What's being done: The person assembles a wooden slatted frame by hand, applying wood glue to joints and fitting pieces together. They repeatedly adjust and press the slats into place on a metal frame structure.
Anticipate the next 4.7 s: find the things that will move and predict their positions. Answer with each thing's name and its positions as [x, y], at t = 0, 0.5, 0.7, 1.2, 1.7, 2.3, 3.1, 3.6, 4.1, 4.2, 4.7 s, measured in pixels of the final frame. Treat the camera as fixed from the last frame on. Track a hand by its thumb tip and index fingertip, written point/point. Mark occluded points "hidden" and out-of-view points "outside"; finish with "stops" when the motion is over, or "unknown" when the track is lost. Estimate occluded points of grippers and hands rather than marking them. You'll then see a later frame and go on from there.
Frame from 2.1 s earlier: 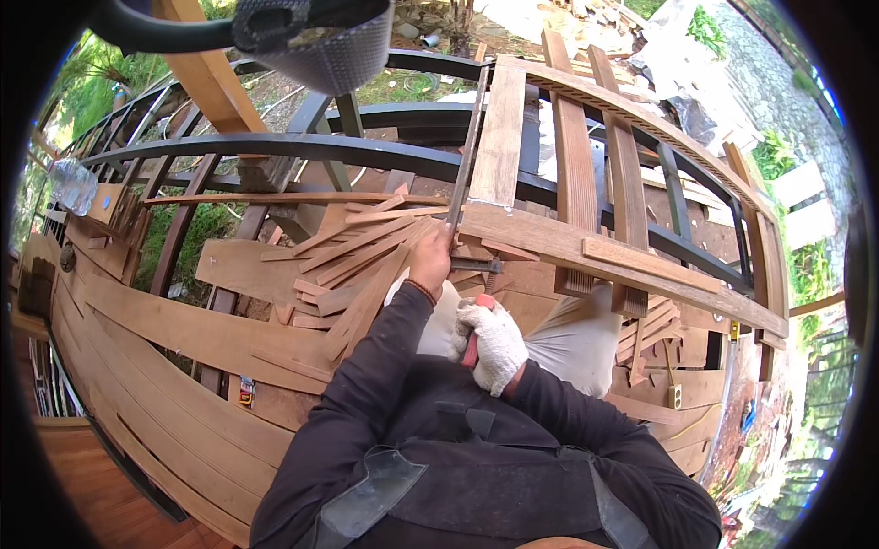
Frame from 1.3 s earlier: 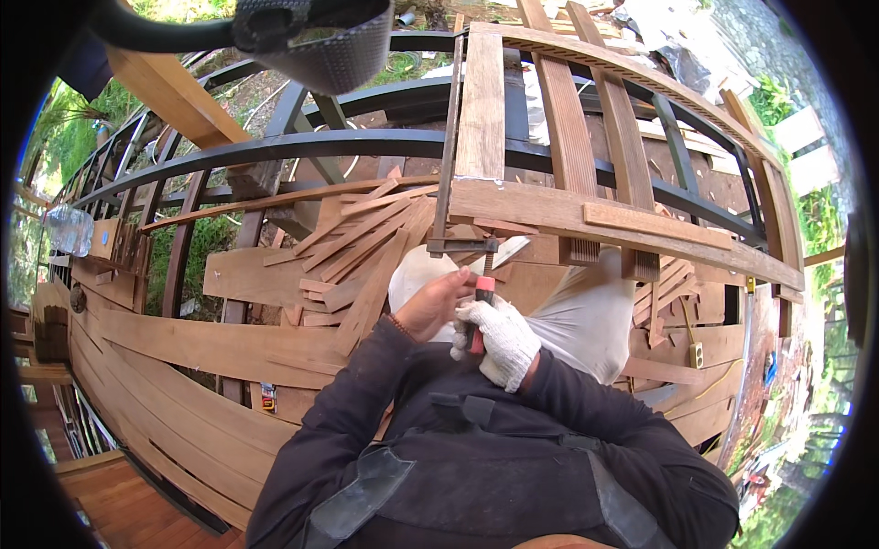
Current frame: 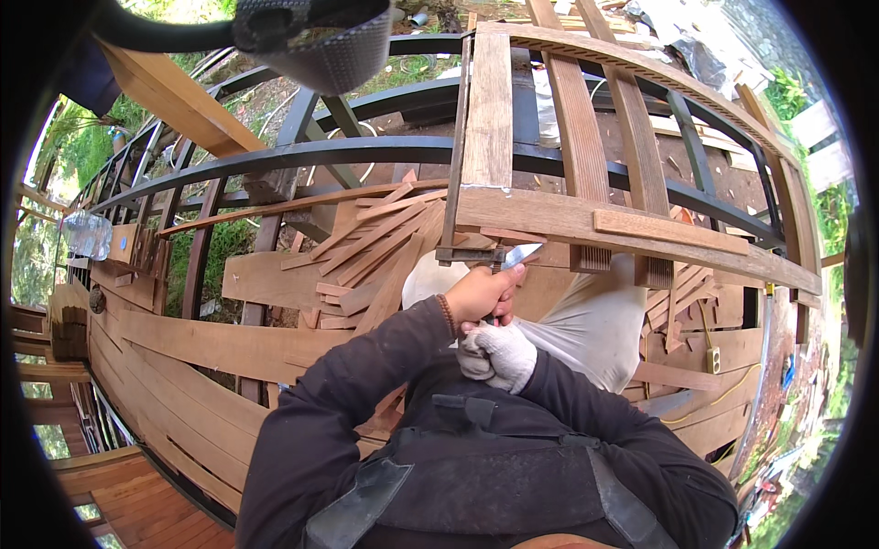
bar clamp with red and black handle: [492, 262] [494, 280] stops
wooden door frame: [632, 233] [632, 233] [632, 233] [632, 233] [632, 233] [699, 238] [732, 236] [741, 235] [721, 233] [724, 233] [736, 238]
left hand: [521, 263]/[502, 297] [466, 259]/[472, 276] [429, 257]/[433, 267] [457, 301]/[452, 302] [456, 299]/[451, 300] [411, 272]/[413, 272] [455, 179]/[469, 180] [441, 167]/[463, 174] [396, 197]/[398, 198] [395, 203]/[389, 199] [505, 110]/[476, 69]
right hand: [462, 321]/[470, 341] [490, 333]/[504, 321] [547, 257]/[539, 217] [514, 205]/[486, 183] [525, 207]/[500, 172] [589, 214]/[582, 193] [635, 208]/[642, 204] stops

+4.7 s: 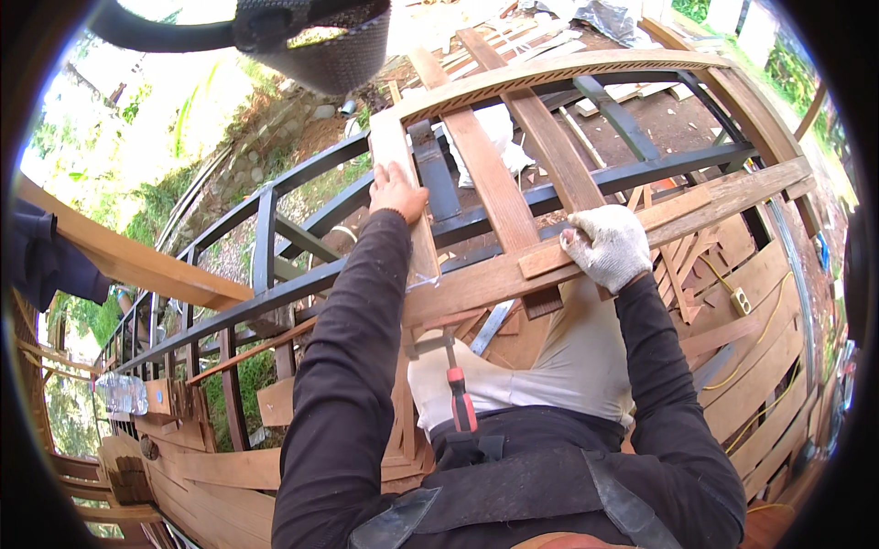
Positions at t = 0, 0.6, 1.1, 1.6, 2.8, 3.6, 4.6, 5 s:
wooden door frame: [659, 222] [689, 219] [704, 218] [708, 222] [660, 133] [676, 154] [657, 5] outside
grooved wooden plank: [488, 172] [488, 172] [488, 172] [488, 172] [488, 172] [488, 172] [480, 116] [486, 95]
left hand: [425, 190]/[385, 162] [403, 195]/[380, 165] [395, 191]/[386, 166] [403, 186]/[380, 163] [419, 213]/[376, 214] [428, 232]/[384, 236] [372, 134]/[345, 142] [361, 84]/[342, 97]
right hand: [569, 234]/[576, 224] [563, 238]/[570, 228] [564, 234]/[578, 236] [562, 234]/[570, 229] [570, 250]/[574, 232] [589, 336]/[609, 304] [523, 307]/[521, 306] [526, 300]/[516, 300]

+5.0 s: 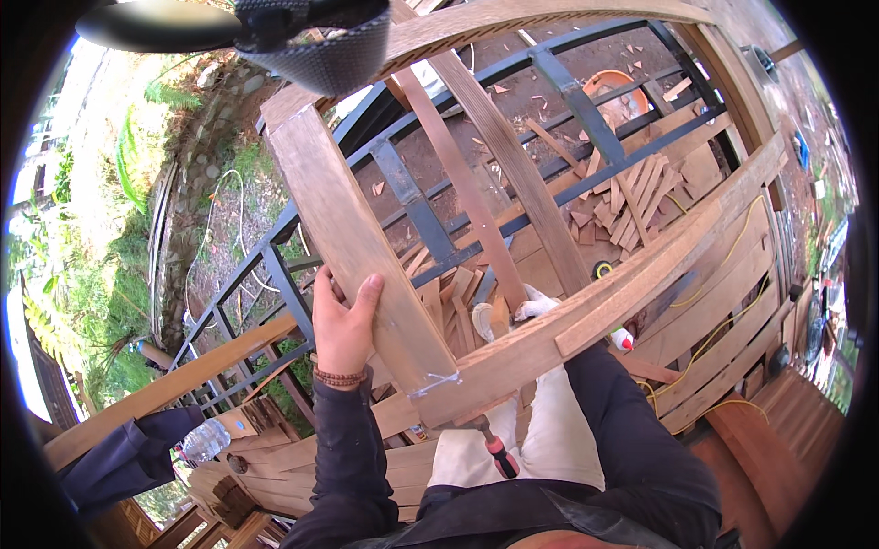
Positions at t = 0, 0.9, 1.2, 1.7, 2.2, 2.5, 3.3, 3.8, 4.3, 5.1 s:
wooden door frame: [659, 268] [679, 252] [686, 250] [679, 266] [677, 251] [681, 245] [664, 251] [652, 246] [660, 236] [649, 243]
grooved wooden plank: [460, 178] [495, 155] [495, 155] [475, 127] [468, 125] [494, 119] [523, 168] [523, 181] [519, 172] [529, 195]
left hand: [374, 276]/[348, 260] [378, 289]/[355, 275] [385, 288]/[358, 273] [368, 288]/[344, 267] [364, 276]/[343, 262] [369, 278]/[347, 262] [392, 277]/[375, 263] [409, 266]/[397, 256] [414, 263]/[401, 253] [406, 257]/[396, 248]
right hand: [515, 311]/[507, 293] [604, 316]/[590, 306] [583, 362]/[584, 348] [515, 222]/[529, 171] [507, 241]/[521, 194] [528, 241]/[544, 195] [575, 271]/[595, 238] [568, 313]/[590, 292] [579, 312]/[598, 290] [574, 316]/[590, 300]

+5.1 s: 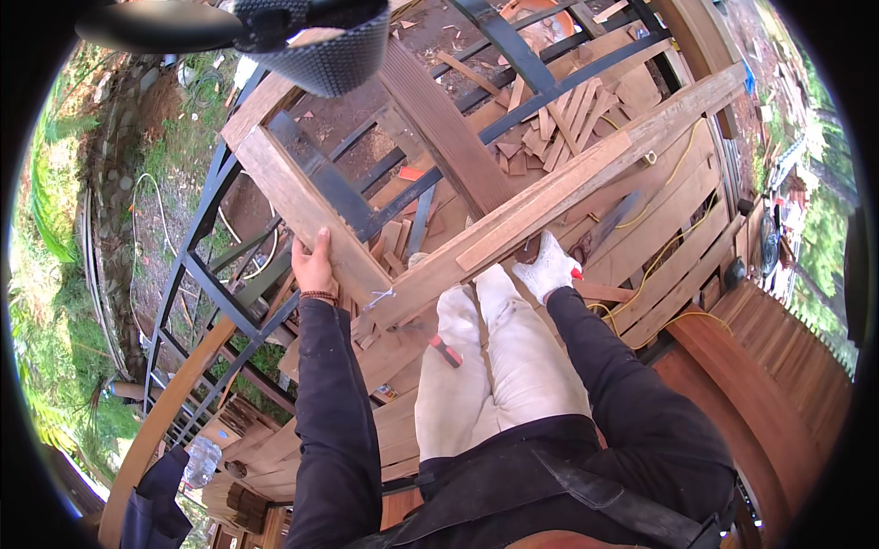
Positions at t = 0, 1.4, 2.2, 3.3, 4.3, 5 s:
wooden door frame: [591, 172] [583, 151] [595, 134] [657, 119] [627, 104] [627, 104]
grooved wooden plank: [446, 137] [420, 103] [382, 86] stops
left hand: [323, 228]/[312, 219] [326, 218]/[321, 215] [322, 209]/[305, 214] [321, 247]/[279, 252] [415, 74]/[358, 68] [413, 94]/[361, 79]
right hand: [517, 256]/[531, 236] [502, 254]/[526, 230] [520, 263]/[545, 237] [690, 78]/[705, 109] [598, 55]/[627, 74] [606, 73]/[618, 84]

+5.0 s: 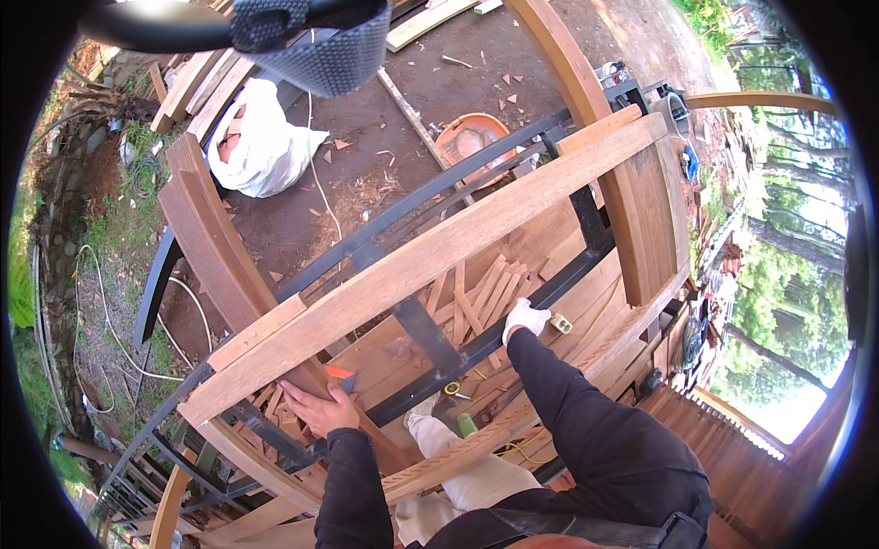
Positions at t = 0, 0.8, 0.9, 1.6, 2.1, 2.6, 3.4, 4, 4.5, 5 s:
wooden door frame: [529, 408] [529, 408] [529, 408] [527, 441] [534, 430] [529, 406] [500, 434] stops
left hand: [327, 386]/[279, 381] [322, 384]/[275, 375] [320, 380]/[274, 372] [325, 385]/[276, 375] [326, 388]/[277, 378] [332, 393]/[282, 383] [339, 373]/[283, 369] [365, 487]/[359, 478] [303, 501]/[298, 502] [298, 509]/[300, 502]
right hand: [526, 302]/[538, 307] [522, 298]/[533, 305] [523, 295]/[533, 302] [580, 148]/[573, 147] [577, 163]/[572, 154] [583, 166]/[579, 157] [523, 278]/[521, 271] [512, 479]/[513, 473] [487, 510]/[488, 506] [531, 497]/[528, 496]

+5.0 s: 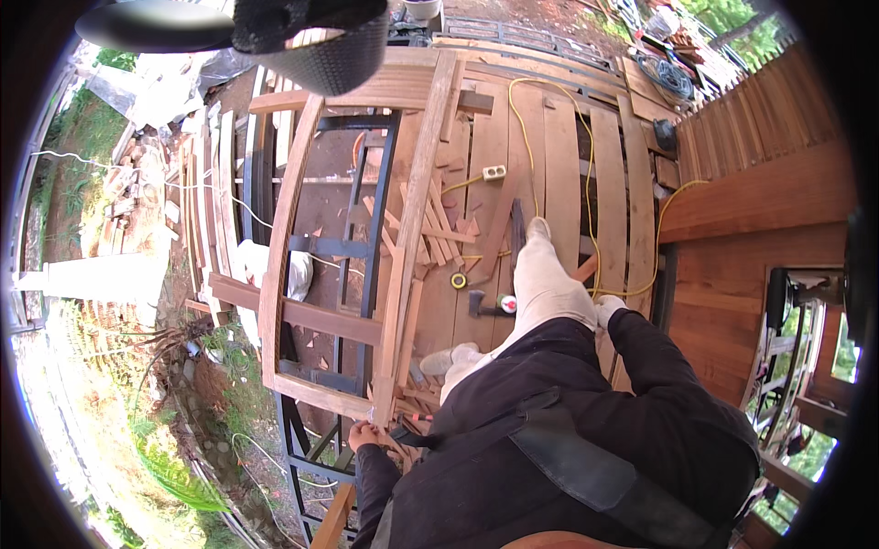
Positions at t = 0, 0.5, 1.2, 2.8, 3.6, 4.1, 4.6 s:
wooden door frame: [415, 206] [415, 206] [415, 206] [404, 254] outside outside outside
left hand: [363, 425]/[364, 420] [437, 339]/[437, 336] [484, 310]/[485, 312] [419, 269]/[433, 263] [270, 129]/[240, 150] unknown
right hand: [590, 309]/[593, 311] [613, 214]/[612, 219] [521, 108]/[516, 104] [273, 122]/[250, 125] unknown

